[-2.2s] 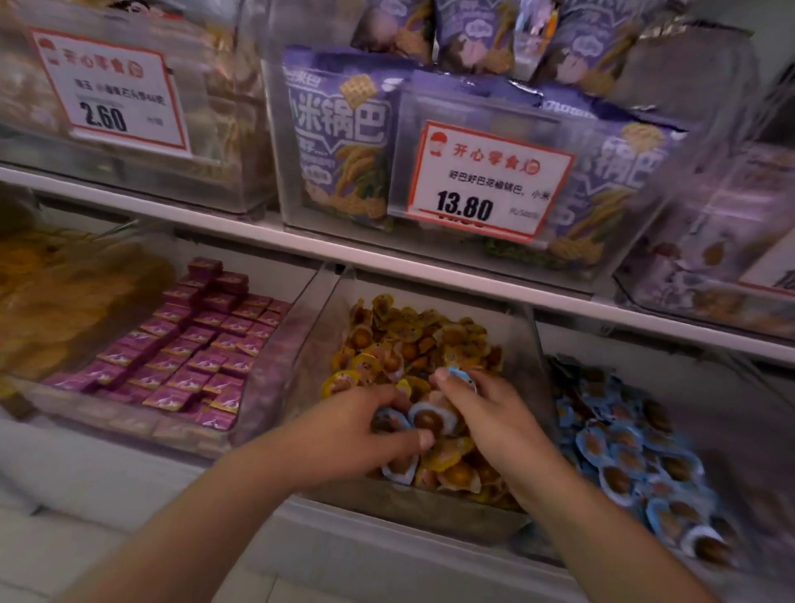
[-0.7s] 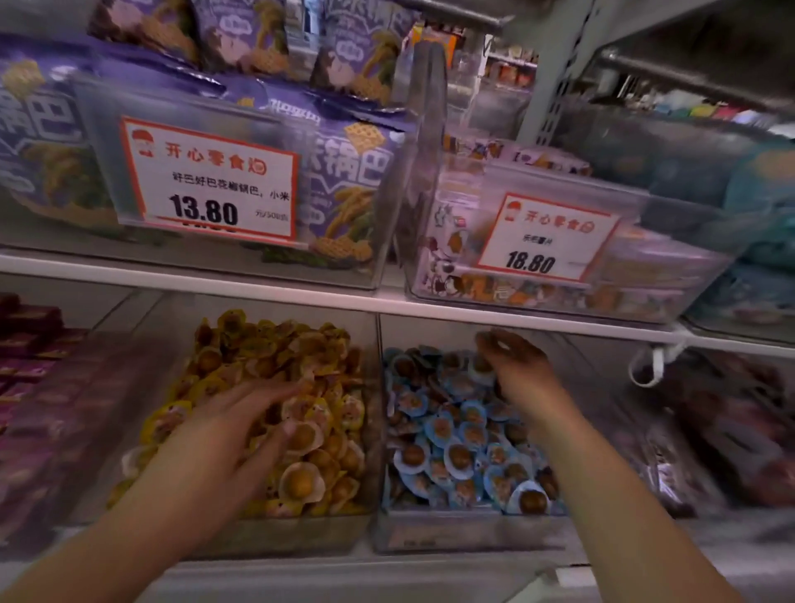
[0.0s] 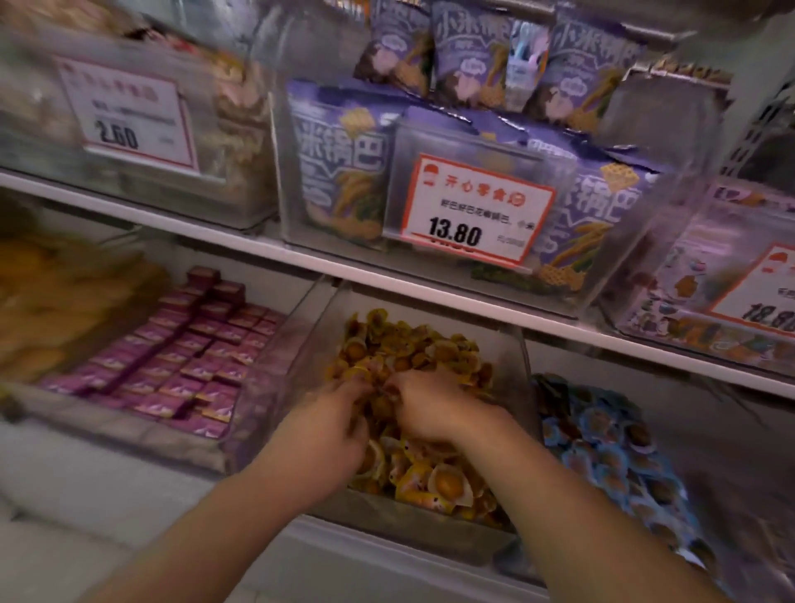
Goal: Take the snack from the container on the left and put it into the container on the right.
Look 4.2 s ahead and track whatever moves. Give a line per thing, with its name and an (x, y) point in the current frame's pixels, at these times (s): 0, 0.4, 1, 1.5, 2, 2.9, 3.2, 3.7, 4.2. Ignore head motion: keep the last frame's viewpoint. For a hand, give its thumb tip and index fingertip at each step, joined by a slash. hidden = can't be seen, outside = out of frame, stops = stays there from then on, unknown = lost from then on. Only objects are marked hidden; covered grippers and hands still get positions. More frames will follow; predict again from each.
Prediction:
blue-wrapped egg snack: hidden hidden hidden (371, 464) (365, 465) (338, 347) (312, 331) stops
blue-wrapped egg snack: hidden hidden hidden hidden hidden hidden (269, 448) (269, 448) (329, 453)
left hand: (361, 421)/(380, 380) (372, 434)/(358, 419) (394, 402)/(371, 369) (365, 340)/(376, 329) (381, 459)/(351, 441) (329, 319)/(342, 324) (305, 302)/(325, 305) stops
right hand: (388, 402)/(381, 399) (374, 384)/(385, 379) (372, 368)/(369, 391) (435, 346)/(425, 373) (399, 409)/(380, 374) (342, 388)/(357, 401) (351, 350)/(330, 364) (328, 407)/(330, 383) (343, 434)/(345, 420)

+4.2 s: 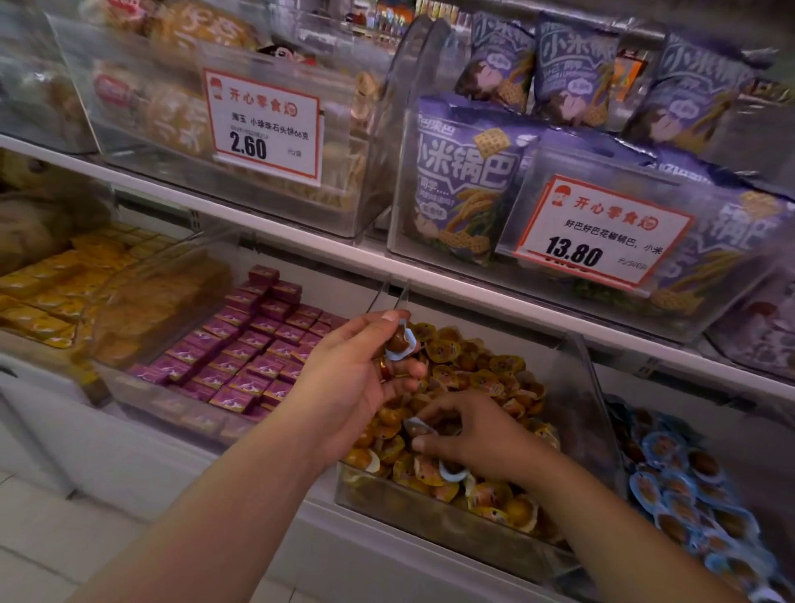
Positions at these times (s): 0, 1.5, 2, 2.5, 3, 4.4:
blue-wrapped egg snack: (399, 342) (506, 419) (685, 442) hidden hidden hidden
blue-wrapped egg snack: (450, 465) (631, 410) outside hidden hidden hidden
left hand: (398, 316)/(412, 314) (509, 392)/(519, 375) (585, 433)/(581, 384) (422, 401)/(427, 391) (383, 419)/(410, 398) (394, 408)/(417, 395)
right hand: (411, 442)/(411, 428) (514, 412)/(484, 393) (692, 420)/(692, 420) (641, 409)/(614, 395) (441, 454)/(422, 408) (410, 420)/(405, 404)

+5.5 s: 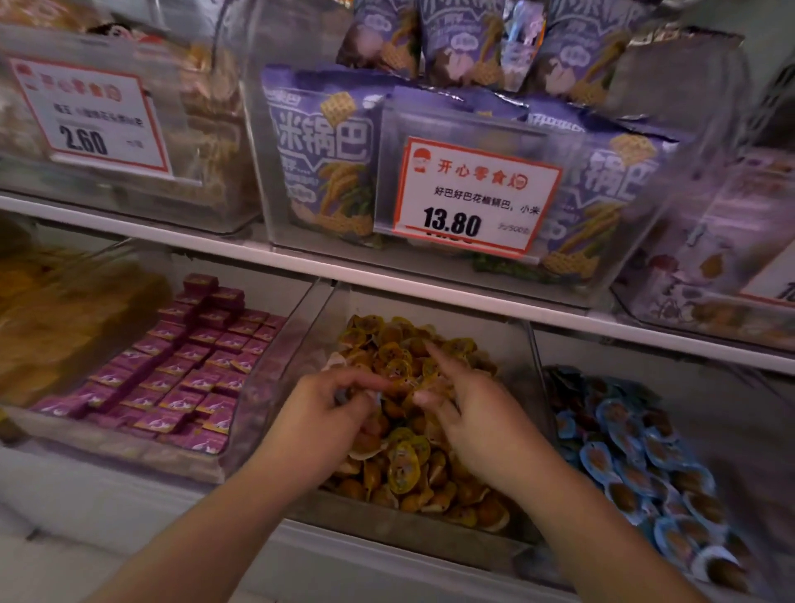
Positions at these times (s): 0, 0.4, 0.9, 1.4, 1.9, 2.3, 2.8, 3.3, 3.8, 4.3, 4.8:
blue-wrapped egg snack: hidden hidden (371, 411) (371, 411) (372, 394) (372, 379) (373, 358) (433, 376) hidden hidden hidden
left hand: (370, 390)/(392, 384) (399, 416)/(402, 386) (320, 368)/(340, 364) (307, 365)/(327, 359) (306, 357)/(322, 350) (307, 357)/(324, 349) (310, 355)/(325, 348) (405, 410)/(406, 391) (460, 407)/(450, 330) (376, 381)/(398, 362) (392, 434)/(414, 403)
right hand: (414, 384)/(425, 327) (389, 359)/(370, 358) (396, 424)/(399, 409) (383, 436)/(377, 426) (337, 437)/(327, 404) (337, 448)/(334, 405) (356, 373)/(356, 385) (417, 387)/(397, 382) (437, 366)/(423, 357) (572, 406)/(577, 370) (511, 423)/(491, 396)

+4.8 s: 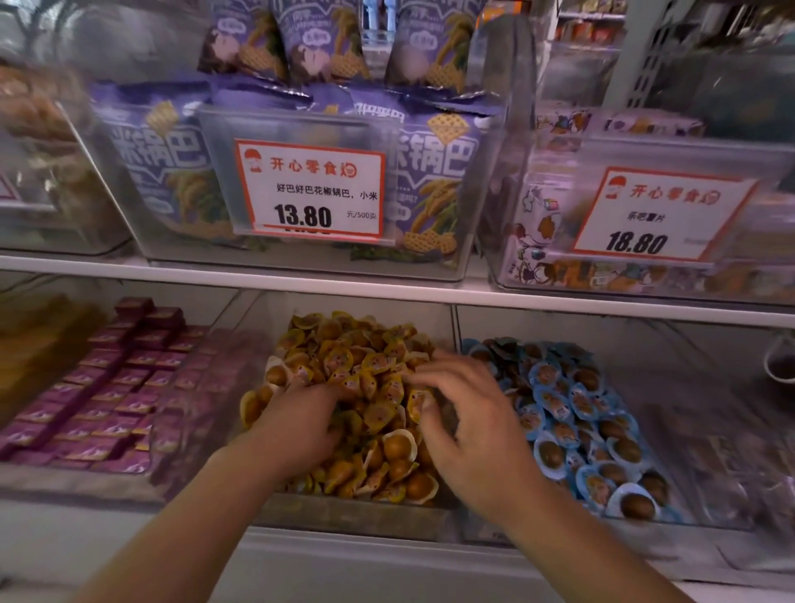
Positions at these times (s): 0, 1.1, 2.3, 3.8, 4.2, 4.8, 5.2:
bunch of blue-wrapped egg snacks: hidden hidden (429, 375) hidden hidden (396, 406) (342, 358)
left hand: (334, 427)/(357, 393) (435, 382)/(434, 342) (421, 424)/(411, 378) (394, 373)/(393, 370) (417, 363)/(414, 369) (436, 397)/(439, 378) (357, 337)/(359, 344)
right hand: (426, 398)/(407, 376) (438, 378)/(435, 334) (445, 379)/(437, 331) (445, 382)/(436, 333) (445, 382)/(433, 333) (444, 381)/(435, 333) (441, 367)/(437, 330)

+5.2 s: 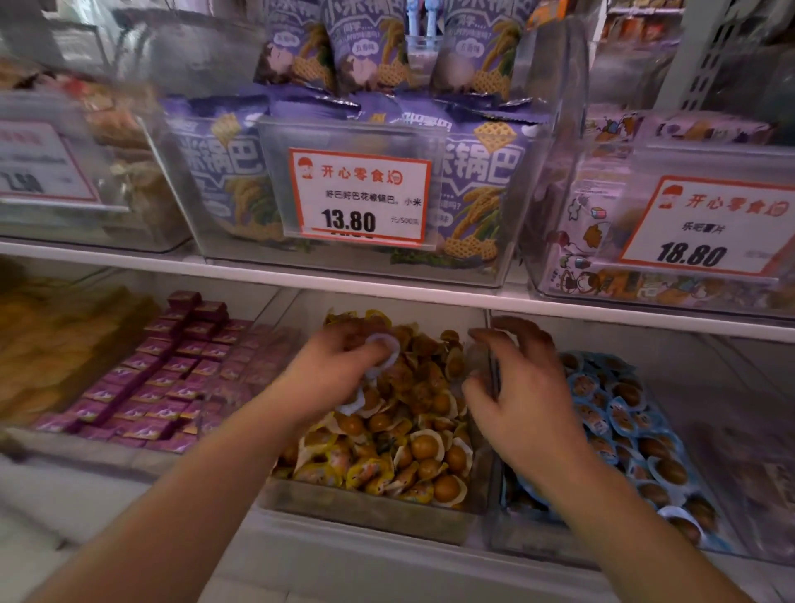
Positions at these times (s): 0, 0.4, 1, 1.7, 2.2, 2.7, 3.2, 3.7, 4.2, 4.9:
bunch of blue-wrapped egg snacks: (376, 358) (272, 414) (285, 400) (424, 356) (547, 367) hidden hidden hidden hidden hidden
left hand: (390, 338)/(391, 345) (310, 389)/(319, 385) (321, 370)/(330, 368) (433, 379)/(442, 333) (563, 442)/(595, 360) (451, 354)/(465, 347) (414, 447)/(408, 429) (370, 451)/(383, 419) (429, 461)/(469, 433) (412, 364)/(386, 320)
right hand: (473, 372)/(470, 335) (383, 435)/(369, 429) (381, 453)/(377, 435) (455, 332)/(400, 331) (573, 339)/(522, 347) (599, 390)/(613, 363) (449, 403)/(432, 392) (451, 411)/(425, 398) (459, 404)/(434, 400) (460, 402)/(435, 403)

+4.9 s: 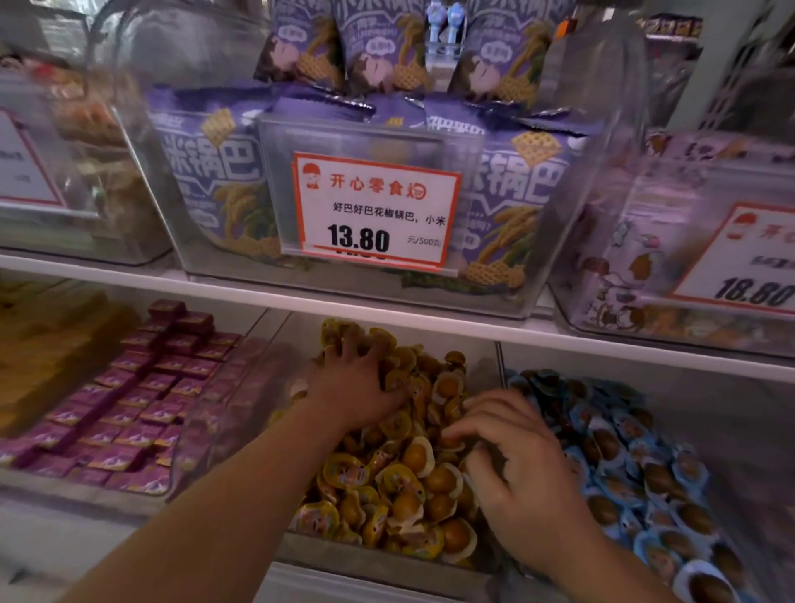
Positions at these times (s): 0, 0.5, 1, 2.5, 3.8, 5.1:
blue-wrapped egg snack: hidden hidden hidden (330, 455) (320, 425) (417, 401)
left hand: (415, 387)/(387, 338) (408, 494)/(424, 436) (399, 377)/(347, 348) (323, 456)/(333, 436) (319, 422)/(330, 405) (410, 435)/(421, 380)
right hand: (473, 438)/(444, 437) (471, 441)/(444, 441) (471, 444)/(442, 441) (369, 443)/(374, 437) (378, 427)/(384, 415) (387, 397)/(386, 384)

